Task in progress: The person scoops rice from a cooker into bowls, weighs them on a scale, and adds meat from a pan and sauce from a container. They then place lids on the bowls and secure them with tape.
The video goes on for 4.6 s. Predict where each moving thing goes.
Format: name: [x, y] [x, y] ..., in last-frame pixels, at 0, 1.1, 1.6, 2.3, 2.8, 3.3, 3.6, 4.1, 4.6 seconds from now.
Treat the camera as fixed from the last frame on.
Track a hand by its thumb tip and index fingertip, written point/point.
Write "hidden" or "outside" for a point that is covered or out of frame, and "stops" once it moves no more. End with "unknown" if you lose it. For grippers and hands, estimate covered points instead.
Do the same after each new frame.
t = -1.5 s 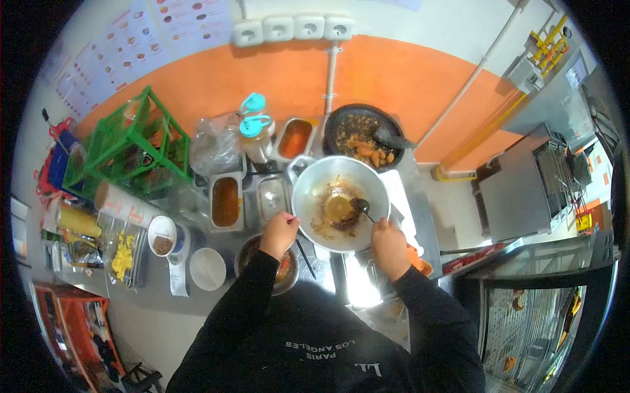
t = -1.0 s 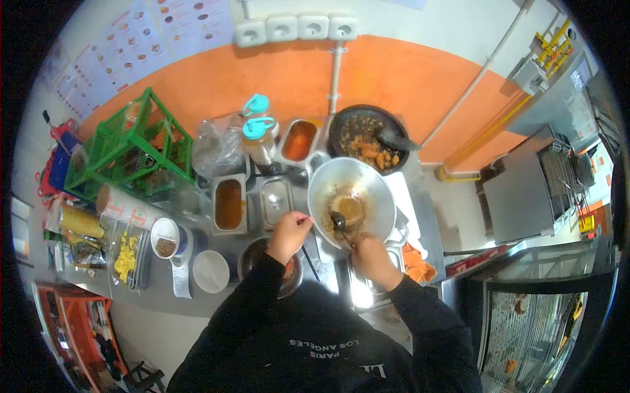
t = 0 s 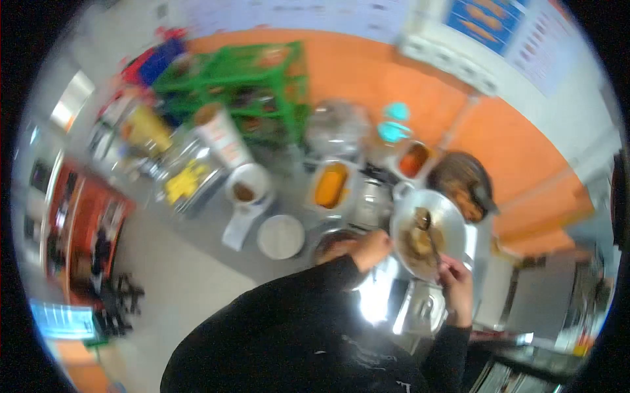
small dark long-handled ladle: [426, 228] [229, 191] [226, 191] [229, 197] [221, 194] [226, 197] [228, 197] [392, 213] [452, 243]
left hand: [392, 242]/[386, 247] [204, 315]/[204, 321] [208, 325]/[206, 322] [205, 328]/[204, 326] [207, 331]/[207, 328] [204, 331]/[203, 328] [205, 331]/[203, 327] [209, 312]/[204, 313] [306, 287]/[306, 286]
right hand: [440, 266]/[439, 257] [250, 223]/[244, 210] [247, 225]/[240, 212] [248, 223]/[243, 213] [241, 219]/[234, 210] [245, 221]/[242, 210] [248, 224]/[245, 213] [397, 262]/[401, 250] [467, 274]/[465, 266]

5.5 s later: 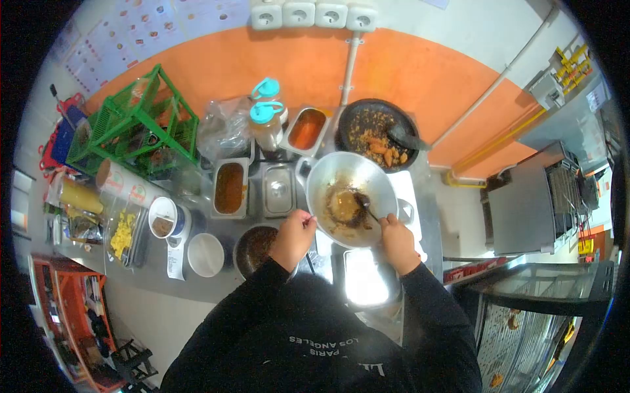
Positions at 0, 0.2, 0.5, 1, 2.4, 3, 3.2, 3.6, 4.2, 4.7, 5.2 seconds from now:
small dark long-handled ladle: [365, 205] [349, 214] [334, 215] [284, 212] [168, 222] [301, 193] [359, 217] [353, 207] stops
white divided paper bowl with meat: [163, 217] [163, 217] [163, 217] [163, 217] [163, 217] [163, 217] [163, 217] [163, 217] [162, 216] [177, 215] [165, 228]
left hand: [314, 219]/[309, 222] [321, 217]/[315, 219] [313, 218]/[309, 222] [201, 268]/[193, 262] [179, 343]/[169, 344] [186, 331]/[188, 329] [161, 291]/[161, 291] [151, 269]/[147, 270] [144, 289]/[146, 291] [132, 302]/[133, 303] [134, 303]/[135, 302]
right hand: [387, 233]/[385, 227] [378, 234]/[372, 225] [369, 238]/[364, 233] [304, 250]/[298, 240] [163, 256]/[156, 246] [297, 247]/[296, 234] [361, 246]/[360, 237] [383, 241]/[391, 232] [145, 236]/[144, 198] [152, 226]/[159, 193] [141, 244]/[146, 211]

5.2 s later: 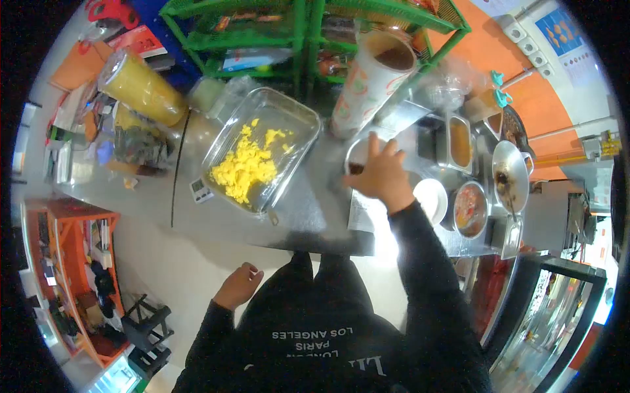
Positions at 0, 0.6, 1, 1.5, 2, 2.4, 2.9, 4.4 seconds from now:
white divided paper bowl with meat: [366, 162] [321, 217] [320, 233] [321, 230] [320, 222] [316, 210] [320, 205] [321, 204]
left hand: [261, 274]/[252, 271] [293, 251]/[295, 235] [292, 240]/[294, 237] [293, 235]/[296, 234] [303, 250]/[305, 245] [304, 251]/[308, 237] [330, 251]/[335, 237] [116, 218]/[116, 215]
right hand: [348, 181]/[375, 135] [320, 209]/[356, 195] [350, 240]/[353, 229] [352, 224]/[355, 225] [326, 196]/[327, 195] [322, 194]/[332, 181] [348, 193]/[342, 181] [159, 245]/[162, 248]

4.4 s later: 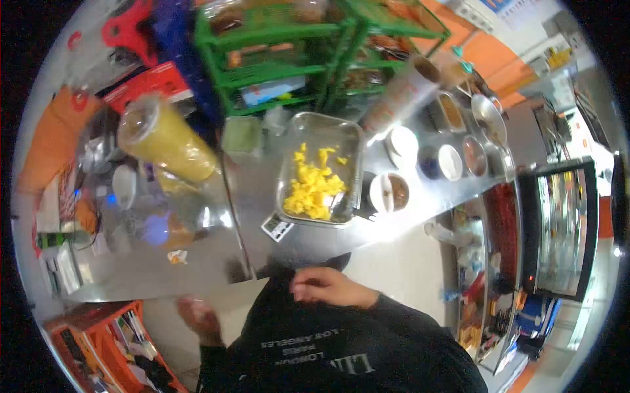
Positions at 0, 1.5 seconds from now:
left hand: [196, 298]/[191, 296] [417, 278]/[414, 275]
right hand: [299, 289]/[294, 292] [418, 273]/[419, 272]

